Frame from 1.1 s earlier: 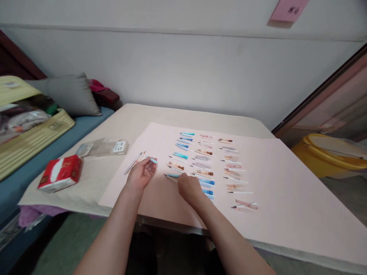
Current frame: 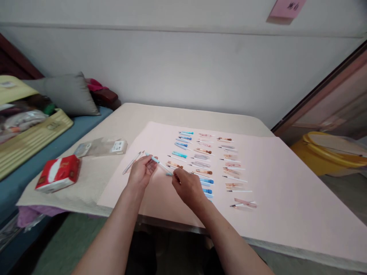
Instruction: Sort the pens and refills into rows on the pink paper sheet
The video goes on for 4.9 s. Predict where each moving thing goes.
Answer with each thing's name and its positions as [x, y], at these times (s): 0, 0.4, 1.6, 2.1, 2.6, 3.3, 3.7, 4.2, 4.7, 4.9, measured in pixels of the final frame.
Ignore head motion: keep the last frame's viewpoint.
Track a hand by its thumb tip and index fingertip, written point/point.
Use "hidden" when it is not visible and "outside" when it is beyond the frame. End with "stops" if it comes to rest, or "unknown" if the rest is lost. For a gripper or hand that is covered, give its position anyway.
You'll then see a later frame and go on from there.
light blue pen grip section: [154, 159] [160, 160] [164, 162] [159, 160] [150, 158] [152, 159] [153, 158] [156, 158] stops
white pen refill with black tip: [165, 167] [170, 169] [174, 171] [172, 168] [162, 164] hidden hidden hidden hidden hidden
left hand: [152, 156]/[152, 155] [162, 157]/[162, 159] [166, 159]/[166, 162] [161, 158]/[160, 160] [151, 157]/[150, 157] [153, 155]/[152, 157] [155, 156]/[154, 158] [159, 156]/[158, 158] stops
right hand: [177, 175]/[176, 179] [176, 174]/[176, 178] [176, 171]/[177, 172] [177, 164]/[178, 171] [181, 177]/[178, 176] [174, 175]/[174, 174] [176, 173]/[175, 176] [177, 172]/[176, 176] [174, 171]/[172, 175] [173, 172]/[173, 172]

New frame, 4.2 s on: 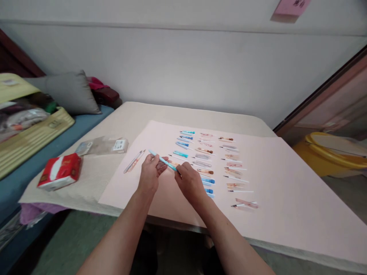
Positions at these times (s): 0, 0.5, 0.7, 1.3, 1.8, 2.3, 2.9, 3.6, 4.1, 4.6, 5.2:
light blue pen grip section: [158, 157] [159, 155] [157, 156] [162, 157] [164, 152] [169, 154] [167, 155] [164, 157] stops
turquoise pen barrel: [174, 169] [172, 170] [175, 170] [177, 170] [172, 165] [180, 172] [179, 173] [173, 169] [177, 174] stops
left hand: [161, 155]/[159, 157] [161, 155]/[161, 157] [161, 155]/[161, 157] [165, 156]/[167, 159] [168, 157]/[172, 160] [173, 159]/[178, 159] [171, 158]/[179, 158] [167, 157]/[171, 158] [168, 157]/[172, 159] [167, 158]/[168, 162] [169, 159]/[170, 164]

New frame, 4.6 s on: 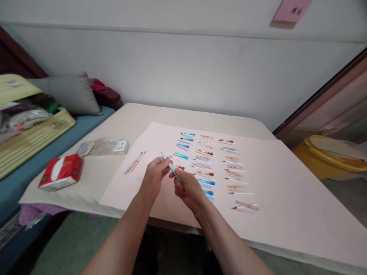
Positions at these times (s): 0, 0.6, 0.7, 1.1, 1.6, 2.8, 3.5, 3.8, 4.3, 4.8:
light blue pen grip section: [166, 158] [166, 160] [167, 159] [167, 159] [167, 159] [167, 158] [162, 159] [155, 158] stops
turquoise pen barrel: [177, 176] [177, 178] [178, 177] [178, 177] [178, 176] [178, 176] [180, 176] [175, 169] stops
left hand: [169, 159]/[170, 163] [171, 161]/[172, 165] [171, 161]/[174, 163] [172, 161]/[175, 163] [172, 161]/[173, 166] [173, 162]/[176, 166] [170, 161]/[171, 166] [163, 157]/[163, 162] [162, 157]/[162, 159] [162, 156]/[163, 159]
right hand: [177, 168]/[173, 176] [178, 168]/[173, 176] [178, 167]/[174, 176] [178, 167]/[173, 177] [179, 166]/[174, 177] [179, 165]/[174, 176] [184, 162]/[178, 171] [180, 168]/[179, 170] [177, 175]/[178, 168] [180, 172]/[178, 170]

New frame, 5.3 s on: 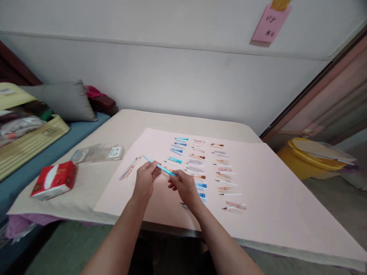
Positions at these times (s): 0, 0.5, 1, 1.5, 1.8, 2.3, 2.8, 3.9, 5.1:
light blue pen grip section: [150, 161] [151, 161] [151, 160] [151, 160] [155, 161] [162, 160] [159, 162] [161, 163] [136, 160]
turquoise pen barrel: [169, 173] [170, 173] [170, 174] [169, 174] [166, 173] [172, 185] [171, 187] [172, 186] hidden
left hand: [157, 161]/[159, 164] [157, 161]/[159, 164] [158, 162]/[161, 165] [157, 161]/[159, 164] [162, 164]/[165, 167] [165, 165]/[170, 168] [162, 164]/[164, 168] [162, 165]/[167, 167] [137, 161]/[137, 163]
right hand: [172, 176]/[170, 176] [173, 179]/[172, 174] [171, 177]/[171, 179] [169, 180]/[168, 176] [170, 176]/[169, 179] [171, 176]/[167, 183] [168, 178]/[165, 185] [170, 177]/[164, 183] [169, 176]/[165, 181]

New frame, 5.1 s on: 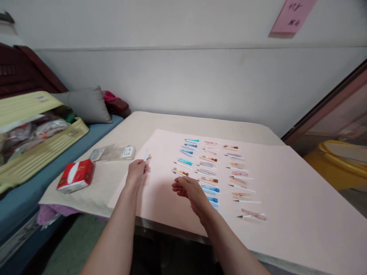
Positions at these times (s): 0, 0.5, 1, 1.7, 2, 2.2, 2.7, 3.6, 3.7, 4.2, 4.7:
left hand: [148, 161]/[148, 163] [140, 167]/[138, 165] [138, 164]/[138, 163] [161, 164]/[162, 164] [163, 163]/[162, 162] [162, 164]/[162, 163] [164, 165]/[164, 164] [165, 166]/[164, 165] [165, 166]/[165, 165] [165, 166]/[164, 166] [174, 169]/[172, 171]
right hand: [179, 177]/[175, 183] [186, 174]/[181, 179] [193, 171]/[188, 175] [190, 177]/[187, 177] [190, 177]/[187, 177] [190, 177]/[187, 176] [187, 178]/[185, 177] [184, 180]/[182, 180] [184, 181]/[182, 181] [181, 183]/[179, 181] [181, 179]/[179, 176]

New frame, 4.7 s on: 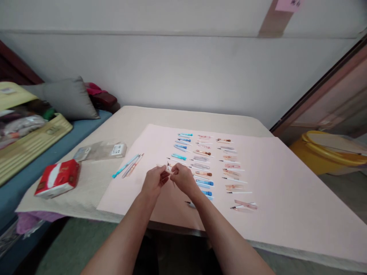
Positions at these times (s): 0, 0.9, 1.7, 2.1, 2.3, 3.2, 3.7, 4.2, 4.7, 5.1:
white pen refill with black tip: [171, 173] [168, 175] [168, 172] [173, 173] [175, 172] [173, 171] [170, 169] [164, 165] [160, 163] [162, 165]
pale peach pen grip section: [166, 169] [158, 165] [161, 163] [165, 165] [166, 165] [163, 166] [158, 165] [153, 163] stops
left hand: [167, 165]/[165, 168] [157, 160]/[158, 162] [162, 160]/[163, 162] [168, 163]/[170, 165] [170, 165]/[170, 166] [167, 164]/[166, 164] [161, 164]/[160, 164] [154, 162]/[153, 162] [150, 161]/[149, 162] [153, 160]/[150, 162]
right hand: [175, 176]/[173, 173] [173, 178]/[170, 178] [174, 176]/[173, 174] [174, 173]/[176, 170] [174, 170]/[178, 170] [172, 171]/[175, 170] [177, 164]/[179, 169] [178, 169]/[178, 170] [175, 167]/[175, 169] [178, 172]/[176, 174]

